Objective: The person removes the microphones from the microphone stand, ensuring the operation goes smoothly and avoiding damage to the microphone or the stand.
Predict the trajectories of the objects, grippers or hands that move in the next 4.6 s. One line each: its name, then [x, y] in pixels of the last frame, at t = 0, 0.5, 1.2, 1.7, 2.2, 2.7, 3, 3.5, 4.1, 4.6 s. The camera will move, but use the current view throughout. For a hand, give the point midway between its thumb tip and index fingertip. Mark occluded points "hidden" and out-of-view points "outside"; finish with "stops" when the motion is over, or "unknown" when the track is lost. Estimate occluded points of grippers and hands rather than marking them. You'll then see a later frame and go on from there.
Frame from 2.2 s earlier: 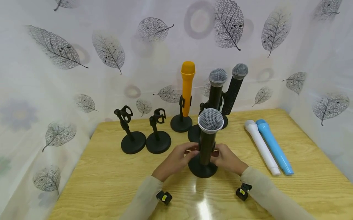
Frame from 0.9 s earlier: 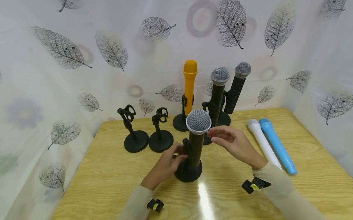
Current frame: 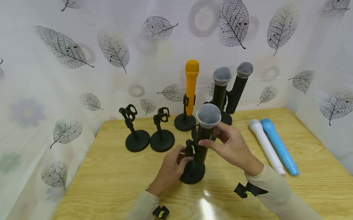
black microphone with silver mesh head: [205, 133] [205, 127] [206, 126] [206, 126] [205, 128] [205, 129] [205, 129] [206, 128] [207, 124] [208, 121]
left hand: [192, 155] [193, 153] [195, 153] [194, 151] [191, 144] [193, 147] [192, 150] stops
right hand: [200, 135] [201, 127] [203, 128] [202, 128] [202, 130] [202, 131] [202, 131] [203, 132] [205, 128] [205, 125]

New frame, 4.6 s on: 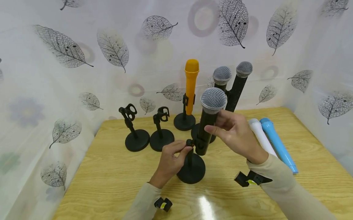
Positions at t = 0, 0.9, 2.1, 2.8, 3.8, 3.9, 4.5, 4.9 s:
black microphone with silver mesh head: [208, 120] [209, 114] [239, 88] [260, 104] [301, 135] [302, 137] [296, 147] [294, 149]
black round-base microphone stand: [190, 160] [190, 160] [191, 160] [191, 161] [192, 160] [192, 160] [188, 158] [172, 158]
left hand: [192, 149] [192, 148] [193, 149] [192, 149] [194, 155] [194, 156] [191, 158] [174, 159]
right hand: [205, 125] [207, 118] [234, 89] [256, 98] [298, 122] [299, 123] [290, 135] [288, 137]

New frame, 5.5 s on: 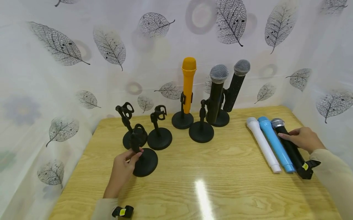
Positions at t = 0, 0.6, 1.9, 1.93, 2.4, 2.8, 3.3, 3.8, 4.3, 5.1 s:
black microphone with silver mesh head: [216, 94] [216, 94] [216, 94] [216, 94] [216, 94] [216, 94] [213, 99] [210, 106] [206, 115] [203, 121]
black round-base microphone stand: [202, 123] [202, 123] [202, 123] [202, 123] [202, 123] [202, 123] [200, 130] [197, 138] [193, 147] [190, 154]
left hand: [142, 152] [137, 147] [197, 131] [197, 130] [205, 122] [205, 123] [202, 129] [199, 137] [196, 147] [194, 153]
right hand: [287, 134] [287, 133] [263, 128] [261, 129] [234, 129] [226, 123] [224, 118] [222, 118] [215, 120] [202, 121]

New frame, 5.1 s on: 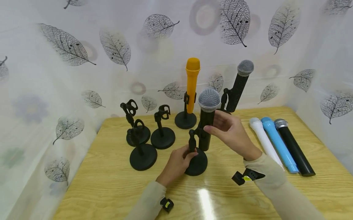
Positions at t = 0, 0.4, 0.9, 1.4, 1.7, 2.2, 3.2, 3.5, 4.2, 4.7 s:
black microphone with silver mesh head: [207, 120] [206, 120] [206, 120] [205, 119] [206, 118] [207, 114] [210, 106] [211, 104] [218, 97] [262, 61]
right hand: [205, 120] [204, 120] [204, 120] [204, 120] [204, 118] [206, 114] [208, 107] [209, 105] [215, 97] [257, 62]

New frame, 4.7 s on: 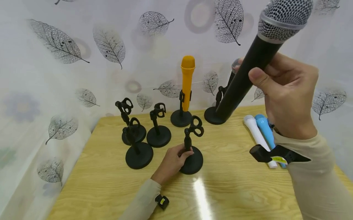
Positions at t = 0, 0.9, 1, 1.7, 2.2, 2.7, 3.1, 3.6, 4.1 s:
black round-base microphone stand: [136, 147] [136, 147] [136, 147] [136, 147] [136, 147] [136, 147] [134, 147] [129, 147] [123, 147]
black microphone with silver mesh head: [255, 60] [244, 111] [244, 114] [245, 131] [244, 136] [245, 137] stops
black round-base microphone stand: [189, 150] [187, 151] [185, 152] [173, 152] [165, 150] [164, 150] [163, 149] [157, 149] [152, 147]
left hand: [193, 153] [190, 154] [189, 154] [177, 155] [168, 153] [167, 152] [166, 152] [160, 152] [155, 150]
right hand: [251, 61] [244, 102] [243, 105] [242, 120] [239, 129] stops

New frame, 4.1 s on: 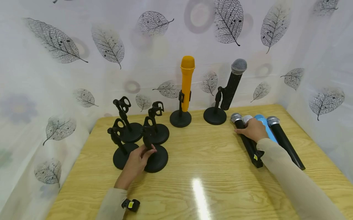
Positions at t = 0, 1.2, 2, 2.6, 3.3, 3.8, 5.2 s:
orange microphone: [186, 84] [186, 84] [186, 84] [189, 87] [195, 93] [198, 98] [202, 109]
black round-base microphone stand: [180, 111] [180, 111] [182, 111] [182, 114] [184, 122] [186, 129] [188, 144]
left hand: [155, 150] [187, 120] [182, 107] [183, 112] [186, 121] [187, 127] [189, 145]
right hand: [239, 132] [239, 128] [235, 123] [228, 123] [219, 117] [218, 110] [205, 110]

